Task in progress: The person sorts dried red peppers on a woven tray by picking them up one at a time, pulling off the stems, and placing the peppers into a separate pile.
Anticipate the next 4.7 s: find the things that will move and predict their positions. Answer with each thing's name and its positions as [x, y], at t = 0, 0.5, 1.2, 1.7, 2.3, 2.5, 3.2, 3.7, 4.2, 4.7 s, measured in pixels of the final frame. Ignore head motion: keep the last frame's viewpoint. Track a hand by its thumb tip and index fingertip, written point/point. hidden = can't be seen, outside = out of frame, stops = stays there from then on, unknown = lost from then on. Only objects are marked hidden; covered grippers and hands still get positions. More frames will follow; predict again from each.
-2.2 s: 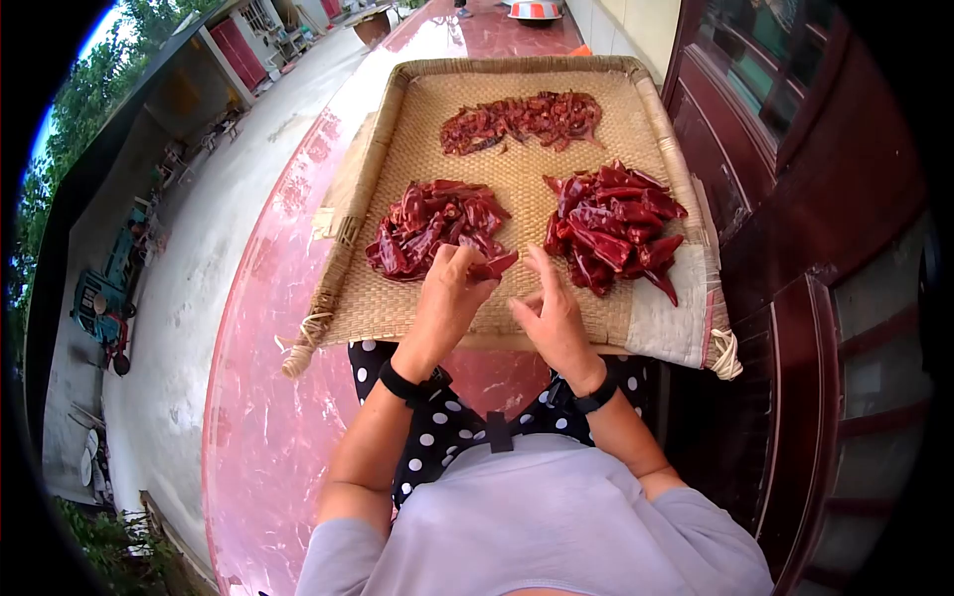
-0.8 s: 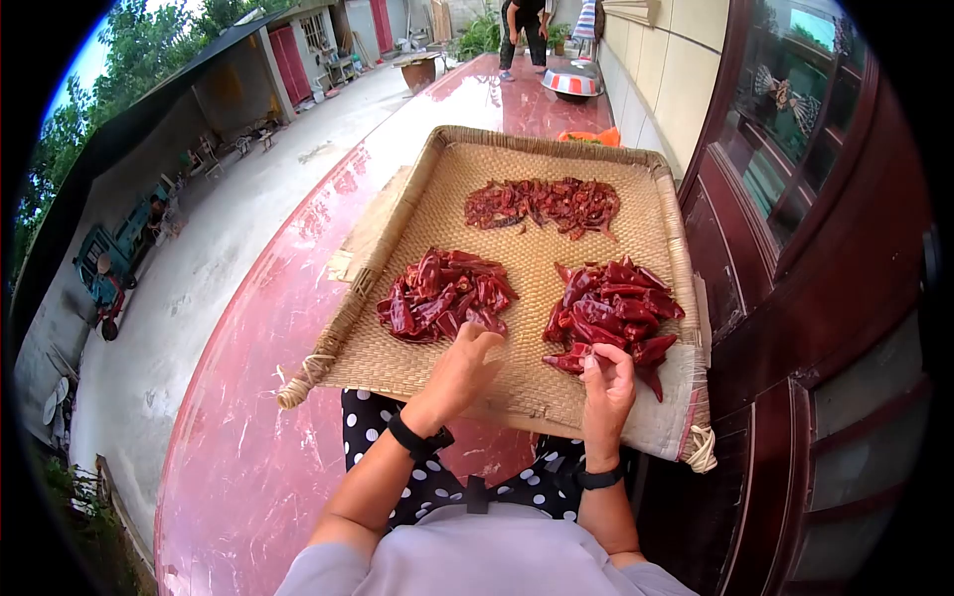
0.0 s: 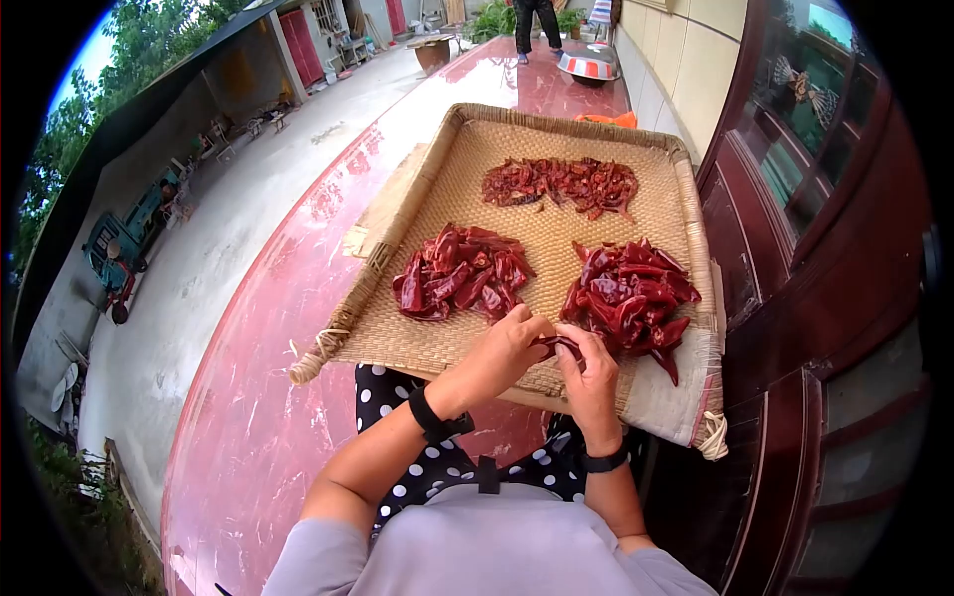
dried red pepper: [562, 346] [636, 311] hidden hidden hidden hidden hidden hidden hidden hidden
dried red pepper: hidden [510, 306] [526, 311] [553, 307] hidden hidden hidden hidden hidden hidden
dried red pepper: hidden hidden hidden [515, 326] [566, 326] [572, 328] hidden hidden hidden hidden
dried red pepper: hidden hidden hidden hidden hidden hidden [525, 306] [528, 325] [562, 324] hidden
left hand: [545, 355]/[550, 333] [493, 313]/[515, 292] [515, 331]/[519, 304] [512, 339]/[511, 302] [537, 334]/[548, 307] [486, 314]/[496, 297] [530, 349]/[532, 328] [518, 341]/[520, 316] [507, 336]/[509, 309] [413, 304]/[396, 284]
right hand: [560, 349]/[562, 326] [634, 320]/[649, 296] [539, 321]/[549, 289] [569, 316]/[576, 291] [590, 325]/[597, 301] [576, 332]/[582, 307] [535, 340]/[541, 318] [611, 311]/[620, 293] [596, 313]/[594, 305] [635, 315]/[648, 296]

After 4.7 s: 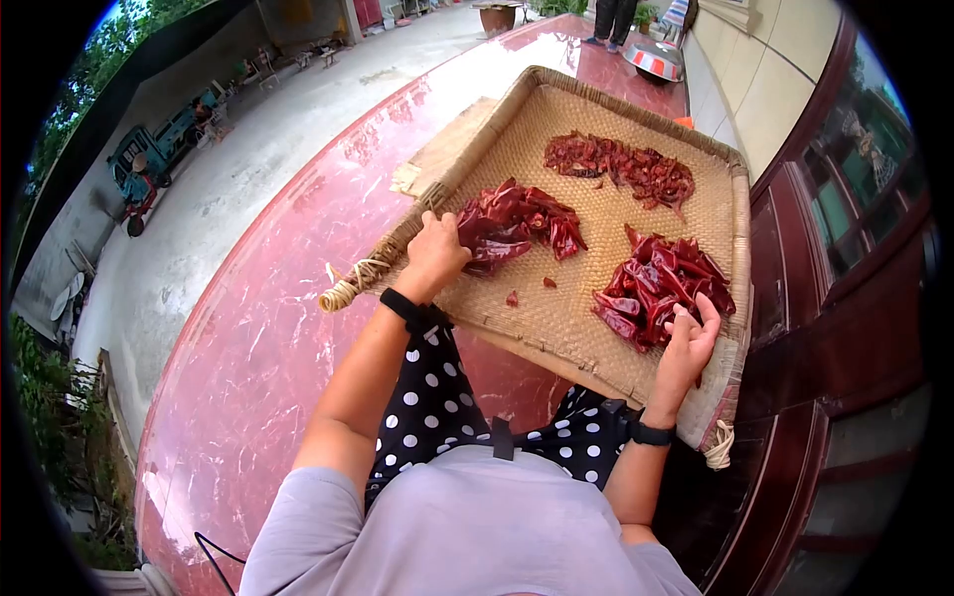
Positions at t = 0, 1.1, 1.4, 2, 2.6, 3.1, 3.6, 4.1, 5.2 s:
long dried red pepper: [474, 246] [562, 270] [563, 284] hidden hidden hidden hidden hidden hidden
dried red pepper: hidden hidden hidden [499, 262] [534, 271] [662, 249] hidden hidden hidden
dried red pepper: hidden hidden hidden hidden hidden [553, 232] [562, 233] [563, 235] [618, 244]
left hand: [462, 250]/[448, 227] [553, 289]/[560, 269] [539, 304]/[549, 281] [483, 259]/[482, 256] [516, 280]/[520, 256] [482, 279]/[490, 256] [474, 265]/[478, 256] [497, 259]/[490, 239] [514, 237]/[517, 226]
right hand: [683, 308]/[697, 294] [665, 284]/[673, 267] [573, 286]/[574, 276] [660, 281]/[669, 264] [540, 285]/[537, 261] [657, 261]/[659, 244] [564, 237]/[585, 213] [560, 248]/[577, 237] [624, 253]/[623, 236]

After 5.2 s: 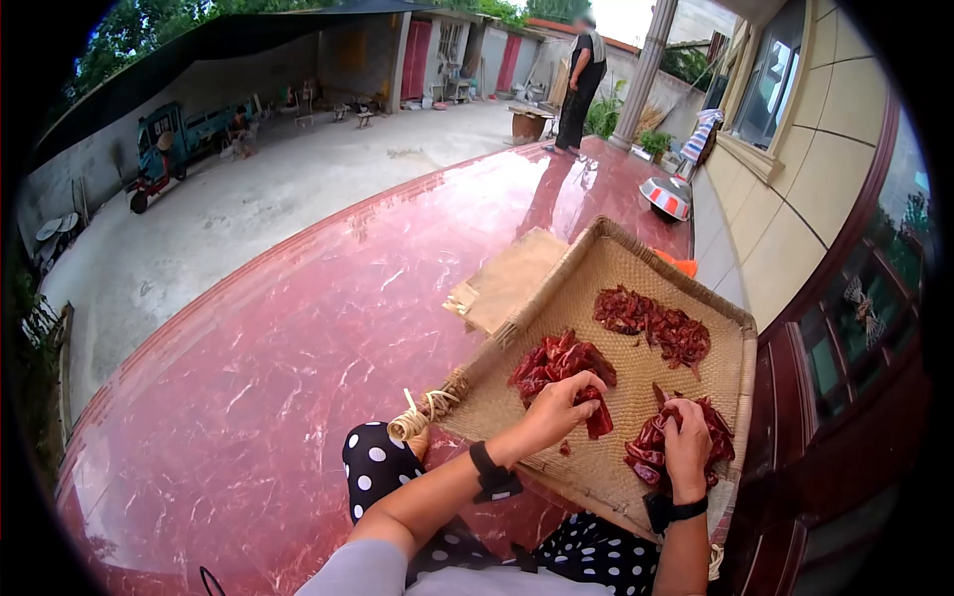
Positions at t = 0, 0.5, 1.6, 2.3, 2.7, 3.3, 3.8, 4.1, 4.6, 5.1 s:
dried red pepper: [671, 413] [719, 403] hidden hidden hidden hidden hidden hidden hidden hidden
short dried red pepper: [598, 417] [589, 416] [609, 427] [609, 427] [609, 427] [609, 427] [609, 427] [609, 427] [609, 427] [639, 407]
pointed dried red pepper: hidden hidden hidden hidden [592, 355] [580, 369] [624, 375] [697, 387] hidden hidden
left hand: [598, 402]/[600, 392] [583, 400]/[585, 389] [572, 452]/[576, 438] [542, 409]/[541, 407] [543, 409]/[541, 410] [542, 407]/[543, 405] [537, 415]/[540, 410] stops
right hand: [672, 420]/[674, 406] [715, 398]/[722, 393] [625, 408]/[630, 385] [679, 395]/[693, 381] [590, 358]/[600, 339] [576, 379]/[581, 363] [617, 375]/[624, 366] [692, 396]/[699, 383] [627, 417]/[631, 390] [646, 416]/[635, 405]

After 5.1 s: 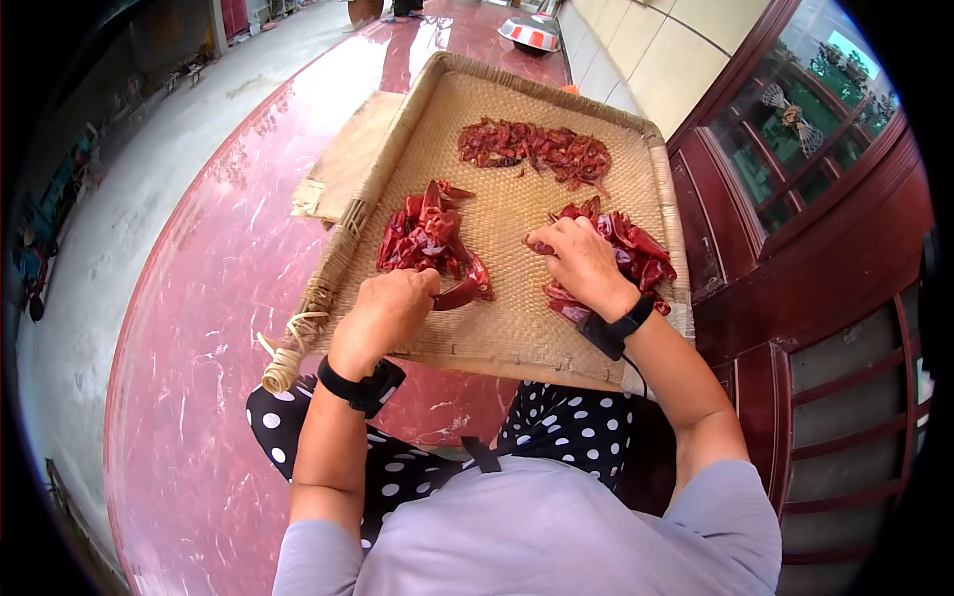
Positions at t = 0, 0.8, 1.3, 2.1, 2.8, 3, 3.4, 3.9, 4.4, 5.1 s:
curved dried red pepper: [455, 295] [492, 312] [591, 226] hidden hidden hidden hidden hidden hidden hidden
dried red pepper: hidden hidden hidden hidden hidden hidden [436, 234] [474, 230] [509, 227] hidden
left hand: [423, 294]/[428, 291] [462, 306]/[475, 294] [399, 279]/[420, 261] [399, 280]/[406, 277] [413, 278]/[411, 259] [489, 323]/[495, 294] [459, 338]/[467, 307] [430, 307]/[431, 276] [424, 311]/[428, 283] [413, 306]/[413, 278]
right hand: [554, 254]/[536, 243] [500, 316]/[481, 290] [592, 233]/[587, 206] [624, 240]/[613, 213] [548, 266]/[535, 262] [576, 240]/[564, 216] [459, 248]/[434, 217] [534, 238]/[518, 211] [521, 233]/[506, 210] [442, 222]/[448, 201]

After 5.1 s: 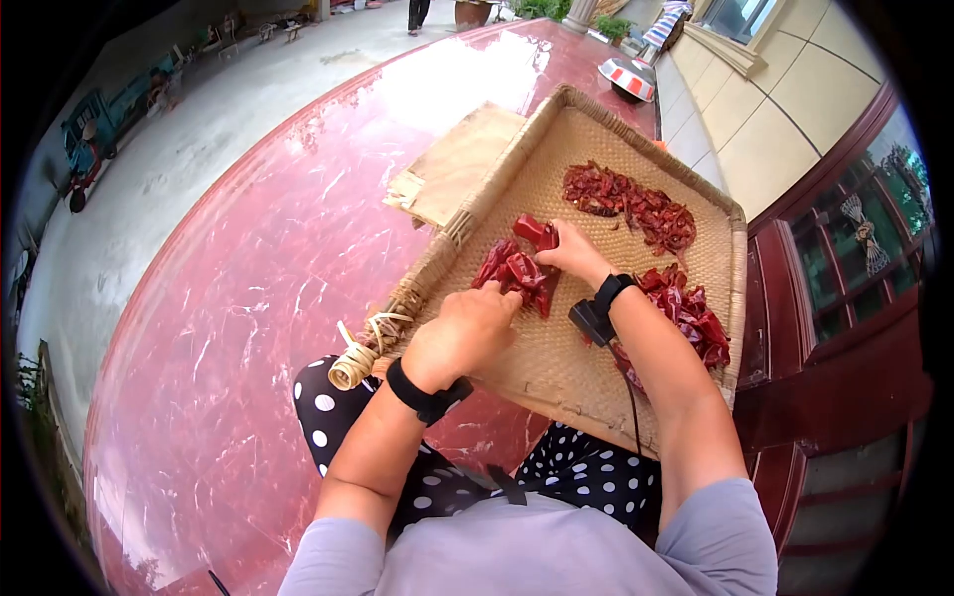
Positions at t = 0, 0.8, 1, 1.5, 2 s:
bunch of dried red peppers: [522, 268] [560, 288] [559, 301] [545, 280] [580, 302]
small thin red pepper: [589, 325] [589, 325] [589, 325] [589, 325] [610, 322]
left hand: [501, 335]/[508, 307] [562, 270]/[551, 268] [559, 280]/[544, 283] [538, 256]/[528, 264] [575, 278]/[564, 288]
right hand: [537, 256]/[545, 236] [556, 315]/[537, 309] [557, 320]/[538, 315] [626, 314]/[620, 286] [580, 356]/[575, 326]

